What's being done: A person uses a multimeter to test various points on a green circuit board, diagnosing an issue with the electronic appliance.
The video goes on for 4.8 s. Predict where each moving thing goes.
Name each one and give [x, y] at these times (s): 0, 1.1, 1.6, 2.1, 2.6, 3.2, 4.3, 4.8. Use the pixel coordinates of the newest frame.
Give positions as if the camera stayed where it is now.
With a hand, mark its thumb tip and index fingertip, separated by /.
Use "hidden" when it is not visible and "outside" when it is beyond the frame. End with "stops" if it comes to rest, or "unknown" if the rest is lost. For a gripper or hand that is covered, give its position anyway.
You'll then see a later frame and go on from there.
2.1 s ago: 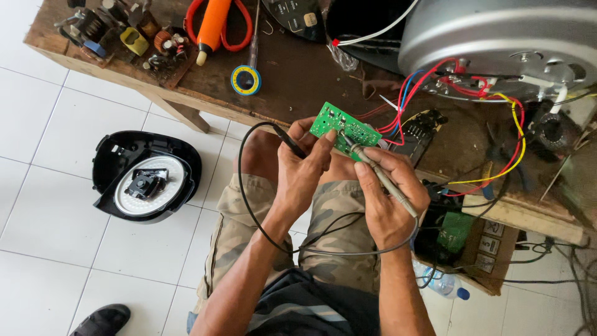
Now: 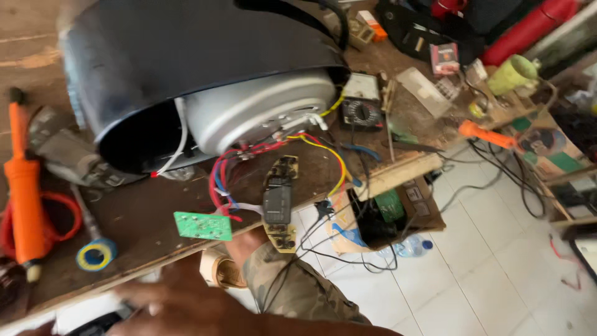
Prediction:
left hand: [63, 286]/[69, 275] outside outside outside outside outside outside unknown
right hand: [155, 330]/[127, 302] outside outside outside outside outside outside outside

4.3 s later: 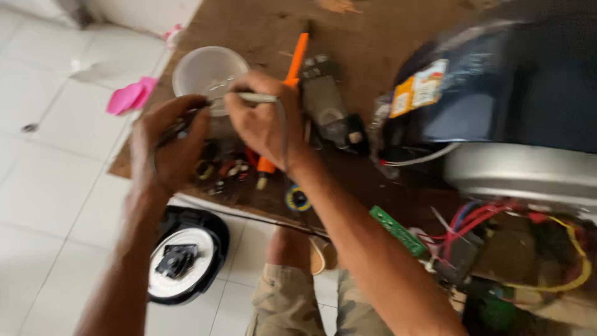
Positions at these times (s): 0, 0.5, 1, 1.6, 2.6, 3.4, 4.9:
black multimeter probe: [179, 126] hidden hidden [177, 120] [178, 121] [177, 121] [161, 198]
grey multimeter probe: [252, 97] [238, 97] [226, 97] [254, 91] [255, 91] [254, 93] [220, 100]
right hand: [232, 101]/[226, 101] [210, 115]/[221, 106] [208, 116]/[212, 108] [230, 99]/[224, 97] [231, 98]/[226, 96] [229, 100]/[225, 98] [210, 94]/[215, 88]

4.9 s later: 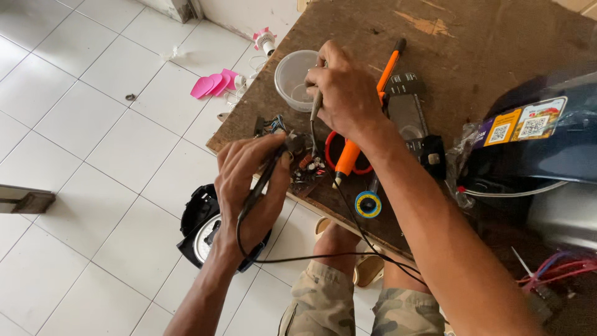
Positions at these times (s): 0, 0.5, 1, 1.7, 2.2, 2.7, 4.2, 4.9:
black multimeter probe: [264, 177] [255, 223] [279, 258] [439, 317] [442, 269] [407, 183] [430, 230] [358, 333]
grey multimeter probe: [316, 103] [310, 107] [379, 127] outside outside hidden hidden [433, 277]
rice cooker body: [543, 157] [543, 157] [543, 157] [543, 157] [543, 157] [490, 105] outside outside
left hand: [286, 160]/[285, 146] [273, 211]/[271, 198] [291, 245]/[296, 230] [458, 304]/[467, 290] [459, 266]/[463, 238] [428, 164]/[413, 141] [463, 208]/[462, 190] [370, 319]/[373, 287]
right hand: [309, 96]/[315, 91] [309, 99]/[318, 82] [371, 95]/[369, 99] outside outside outside outside [438, 252]/[441, 252]

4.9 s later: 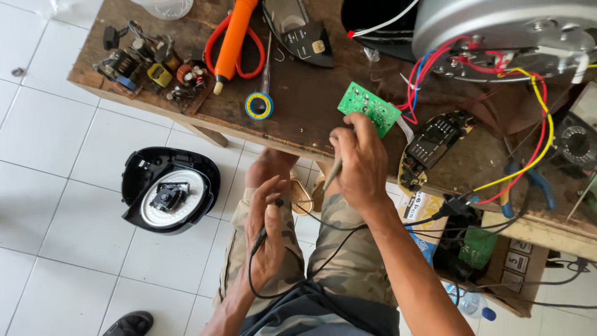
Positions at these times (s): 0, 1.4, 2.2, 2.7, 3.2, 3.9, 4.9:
black multimeter probe: [265, 229] [280, 192] [298, 163] [297, 163] [297, 164] [303, 166] [303, 167]
grey multimeter probe: [336, 166] [350, 179] [378, 168] [376, 169] [375, 169] [365, 180] [359, 182]
left hand: [270, 212]/[278, 187] [302, 178]/[302, 168] [317, 155]/[317, 142] [316, 157]/[315, 146] [316, 157]/[315, 146] [321, 159]/[320, 147] [322, 160]/[321, 147]
right hand: [337, 142]/[339, 141] [348, 154]/[339, 140] [350, 157]/[356, 154] [350, 155]/[355, 155] [350, 156]/[355, 155] [343, 160]/[347, 160] [340, 160]/[344, 160]

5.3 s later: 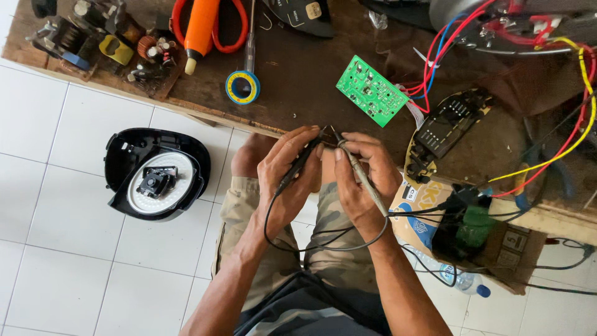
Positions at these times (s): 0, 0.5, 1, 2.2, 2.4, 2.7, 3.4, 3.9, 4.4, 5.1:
black multimeter probe: [298, 161] [302, 165] [303, 166] [307, 170] stops

